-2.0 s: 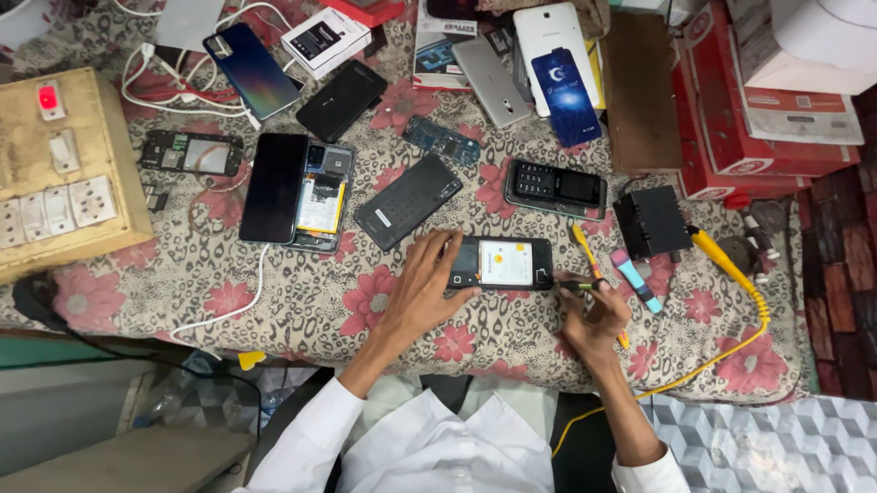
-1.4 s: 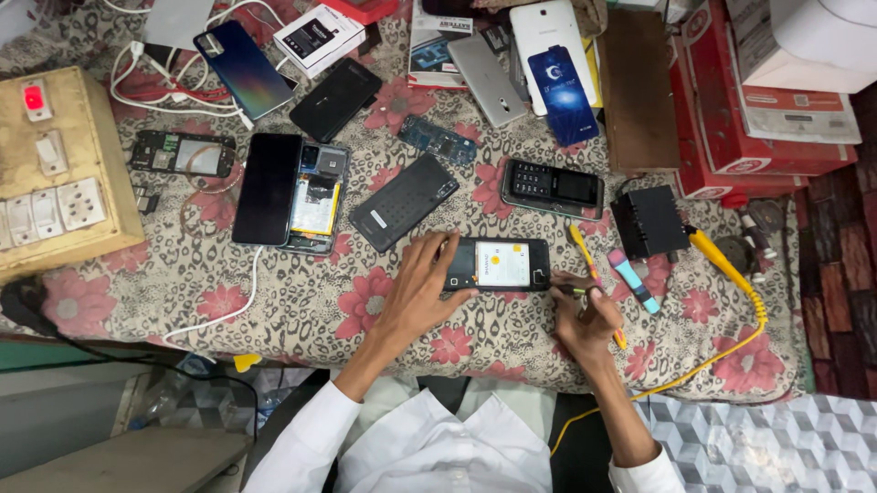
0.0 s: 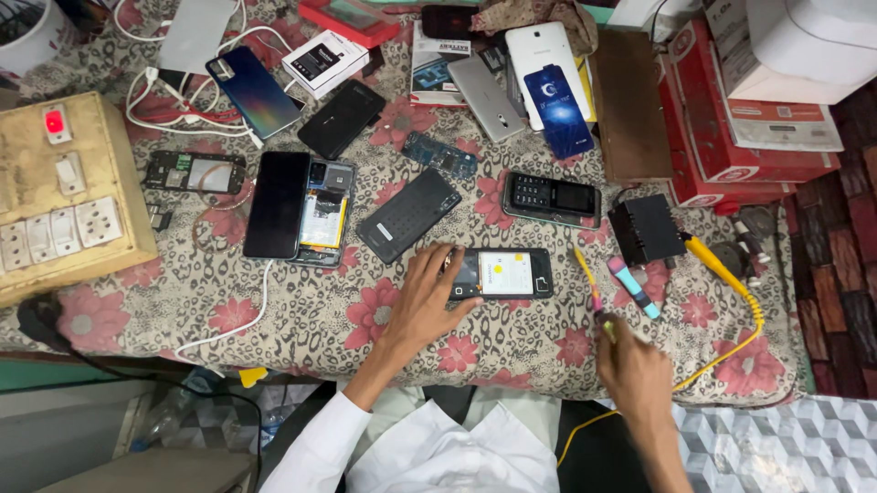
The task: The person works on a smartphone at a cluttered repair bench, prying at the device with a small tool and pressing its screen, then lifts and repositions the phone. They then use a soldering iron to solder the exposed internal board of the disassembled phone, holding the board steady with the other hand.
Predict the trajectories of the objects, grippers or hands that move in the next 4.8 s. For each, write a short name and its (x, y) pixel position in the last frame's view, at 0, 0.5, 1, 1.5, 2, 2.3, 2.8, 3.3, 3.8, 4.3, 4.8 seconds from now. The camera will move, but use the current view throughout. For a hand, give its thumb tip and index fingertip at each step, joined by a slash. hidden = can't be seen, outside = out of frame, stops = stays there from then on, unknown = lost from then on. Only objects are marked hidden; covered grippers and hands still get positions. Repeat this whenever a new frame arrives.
yellow and pink toothbrush: (596, 300) (571, 334) (564, 313) (554, 315) (559, 341) (546, 296) (557, 308) (543, 302) (481, 310) (476, 313) (500, 338)
green and black screwdriver: (607, 327) (566, 379) (550, 355) (545, 361) (551, 388) (538, 336) (548, 346) (548, 338) (491, 354) (490, 350) (517, 393)
left hand: (480, 302)/(459, 249) (480, 306)/(456, 249) (479, 308)/(457, 253) (478, 306)/(457, 252) (478, 306)/(457, 252) (480, 304)/(457, 251) (479, 306)/(458, 251) (483, 306)/(459, 227) (488, 305)/(451, 225) (481, 304)/(446, 224) (475, 309)/(454, 227)
right hand: (606, 334)/(611, 322) (573, 386)/(578, 351) (566, 363)/(565, 328) (553, 367)/(558, 327) (561, 396)/(563, 357) (549, 347)/(551, 307) (558, 357)/(559, 319) (551, 350)/(547, 324) (502, 360)/(489, 330) (497, 361)/(485, 323) (528, 395)/(516, 352)

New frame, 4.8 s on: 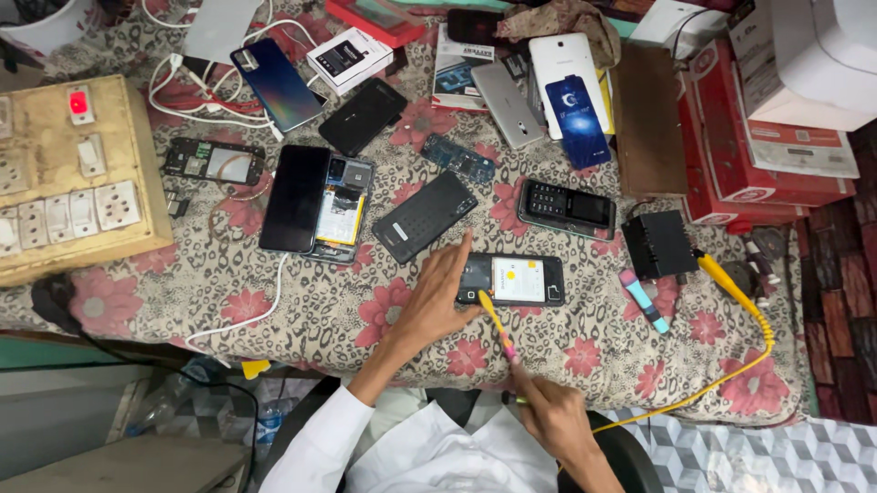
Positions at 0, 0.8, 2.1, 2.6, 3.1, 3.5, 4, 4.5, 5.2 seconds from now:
yellow and pink toothbrush: (507, 344) (610, 307) stops
green and black screwdriver: (517, 398) (609, 365) (513, 281) (506, 280) (503, 278) (501, 279) (524, 282) (597, 307) (609, 312)
left hand: (480, 313)/(465, 230) (486, 312)/(475, 240) (484, 306)/(477, 244) (482, 303)/(481, 247) (460, 258)/(448, 219) (447, 251)/(428, 200) (464, 298)/(463, 247) (421, 246)/(410, 193) (407, 208)/(420, 205)
right hand: (528, 402)/(519, 358) (610, 361)/(614, 330) (503, 308)/(510, 259) (503, 305)/(511, 260) (494, 297)/(511, 252) (491, 295)/(509, 251) (506, 294)/(525, 254) (573, 296)/(579, 282) (580, 298)/(574, 291)

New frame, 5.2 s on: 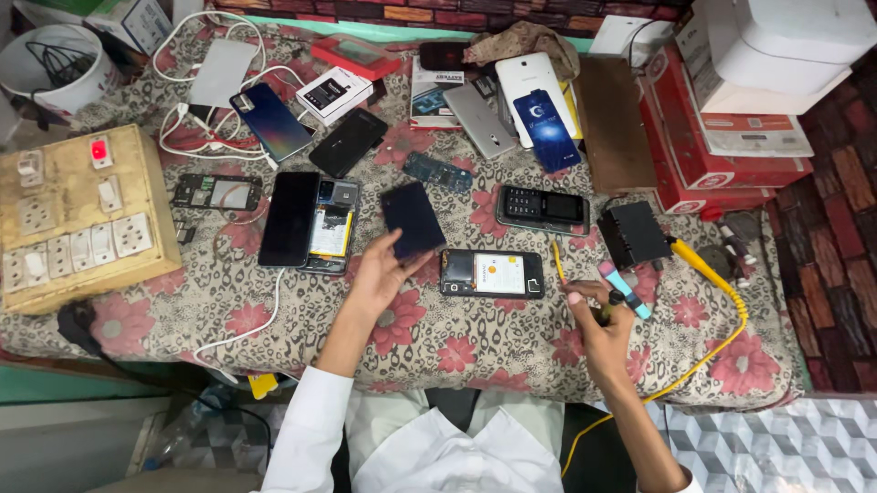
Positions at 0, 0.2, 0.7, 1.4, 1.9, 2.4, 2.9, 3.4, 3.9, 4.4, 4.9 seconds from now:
dark smartphone with white battery: (492, 273) (492, 273) (492, 273) (494, 277) (493, 274) (492, 273) (489, 274) (490, 274) (491, 264) (493, 262) (467, 256)
glossy blue phone back cover: (412, 222) (434, 225) (502, 249) (494, 273) (493, 272) (492, 272) (489, 273) (490, 274) (491, 263) (494, 259) hidden
green and black screwdriver: (602, 310) (591, 306) (576, 271) (550, 250) (540, 271) (540, 269) (534, 286) (529, 283) (525, 285) (534, 285) (511, 280)
left hand: (400, 226)/(413, 222) (437, 258)/(439, 249) (491, 271)/(484, 244) (452, 263)/(449, 260) (456, 312)/(454, 237) (455, 303)/(450, 244) (455, 305)/(452, 257) (456, 298)/(453, 258) (455, 282)/(458, 255) (444, 264)/(460, 252) (438, 241)/(426, 218)
right hand: (572, 298)/(567, 292) (555, 301)/(554, 285) (533, 289)/(535, 274) (531, 266)/(543, 244) (534, 308)/(528, 254) (525, 303)/(524, 254) (521, 305)/(522, 268) (514, 306)/(522, 267) (532, 285)/(523, 260) (540, 277)/(532, 260) (509, 273)/(516, 264)

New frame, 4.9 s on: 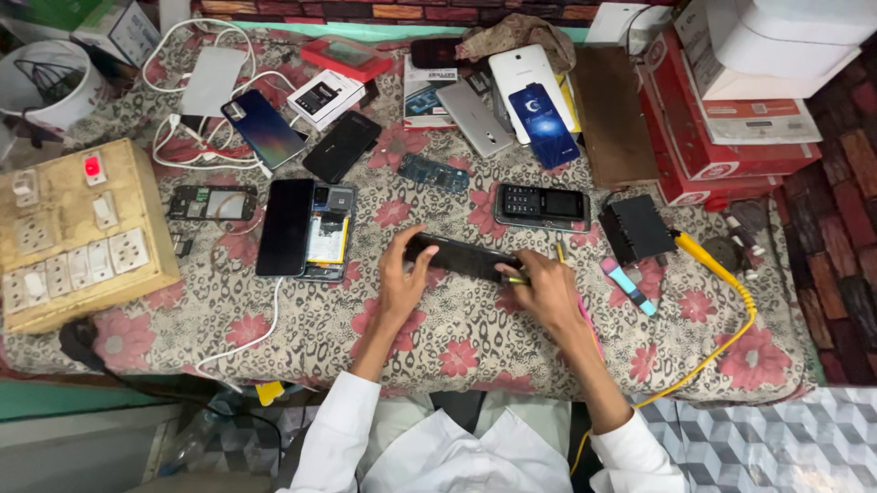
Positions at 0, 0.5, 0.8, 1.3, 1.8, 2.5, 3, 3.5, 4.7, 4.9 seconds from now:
dark smartphone with white battery: (466, 259) (449, 251) (454, 242) (475, 253) (478, 263) (419, 241) (435, 251) (467, 270) (473, 273) (475, 273)
green and black screwdriver: (514, 278) (512, 264) (524, 255) (516, 291) (510, 278) (505, 257) (502, 253) stops
left hand: (438, 243)/(424, 220) (410, 221)/(409, 214) (408, 223)/(410, 217) (471, 259)/(465, 231) (458, 268)/(469, 250) (401, 245)/(398, 242) (397, 245)/(399, 247) (442, 257)/(442, 253) (443, 266)/(453, 257) (448, 274)/(454, 256)
right hand: (511, 271)/(519, 262) (492, 259)/(500, 271) (502, 250)/(512, 267) (526, 268)/(518, 252) (507, 284)/(496, 251) (518, 271)/(510, 243) (475, 245)/(476, 218) (510, 263)/(511, 254) (505, 266)/(504, 261) (504, 268)/(508, 246)

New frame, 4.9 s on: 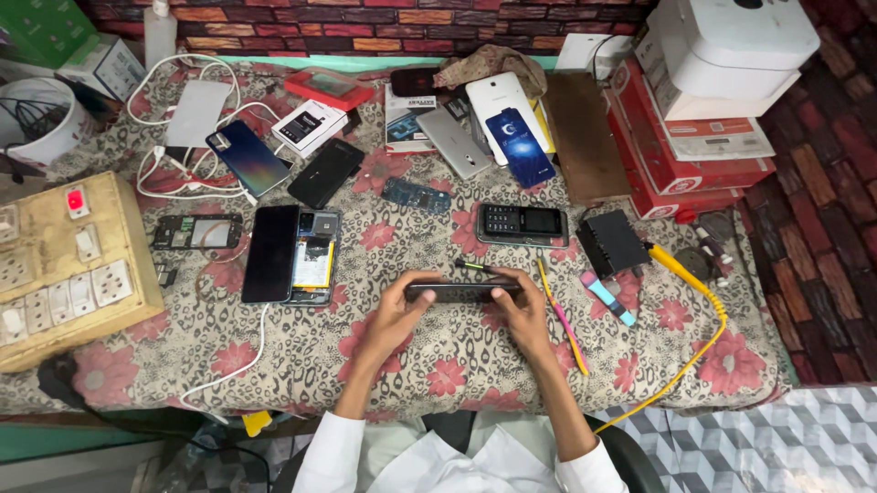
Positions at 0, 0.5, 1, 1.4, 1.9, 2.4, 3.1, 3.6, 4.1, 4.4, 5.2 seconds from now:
dark smartphone with white battery: (462, 292) (465, 297) (461, 298) (461, 301) (488, 296) (474, 310) (446, 320) (460, 315) (461, 318) (459, 316) (474, 316)
left hand: (435, 294)/(440, 276) (445, 299)/(444, 290) (442, 300)/(440, 291) (436, 299)/(438, 293) (459, 301)/(457, 294) (466, 316)/(467, 301) (429, 325)/(431, 308) (430, 321)/(424, 302) (433, 330)/(430, 311) (437, 326)/(436, 307) (443, 322)/(452, 311)
right hand: (489, 286)/(493, 264) (482, 299)/(488, 293) (476, 299)/(482, 293) (478, 305)/(483, 292) (521, 287)/(523, 275) (477, 314)/(478, 296) (472, 320)/(461, 302) (478, 325)/(486, 313) (481, 324)/(484, 311) (484, 321)/(487, 309) (477, 323)/(480, 300)

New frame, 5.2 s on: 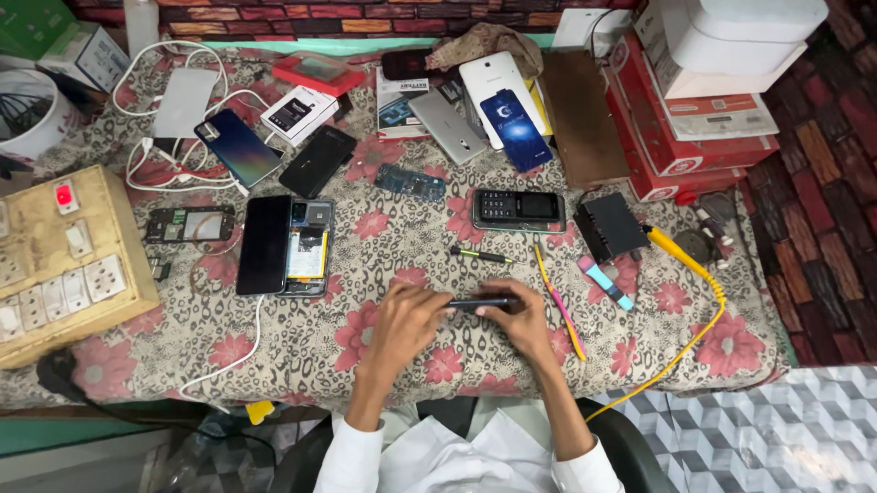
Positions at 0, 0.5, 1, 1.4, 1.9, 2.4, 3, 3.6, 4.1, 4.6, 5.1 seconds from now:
dark smartphone with white battery: (473, 303) (429, 278) (381, 268) (450, 280) (442, 295) (422, 292) (427, 276) (412, 244) (419, 228) (418, 225) (428, 222)
glossy blue phone back cover: hidden hidden hidden hidden hidden hidden hidden (412, 244) (419, 228) (418, 225) (428, 222)
green and black screwdriver: (481, 255) (481, 255) (481, 255) (481, 255) (481, 255) (481, 255) (467, 257) (479, 202) (453, 135) (534, 154) (538, 259)
silver smartphone: (448, 126) (448, 126) (448, 126) (448, 126) (448, 126) (448, 126) (448, 126) (448, 126) (444, 123) (485, 133) (486, 271)
left hand: (441, 309)/(450, 298) (416, 280)/(416, 281) (378, 278)/(378, 255) (439, 294)/(431, 283) (446, 299)/(442, 285) (400, 304)/(390, 286) (399, 289)/(406, 275) (394, 262)/(401, 246) (417, 251)/(413, 230) (426, 253)/(415, 230) (415, 196)/(424, 177)
right hand: (476, 309)/(478, 286) (476, 299)/(476, 285) (478, 293)/(473, 283) (463, 269)/(465, 273) (465, 300)/(460, 285) (464, 295)/(459, 280) (478, 277)/(468, 254) (491, 207)/(491, 202) (450, 167)/(464, 130) (536, 152)/(535, 154) (526, 269)/(540, 267)

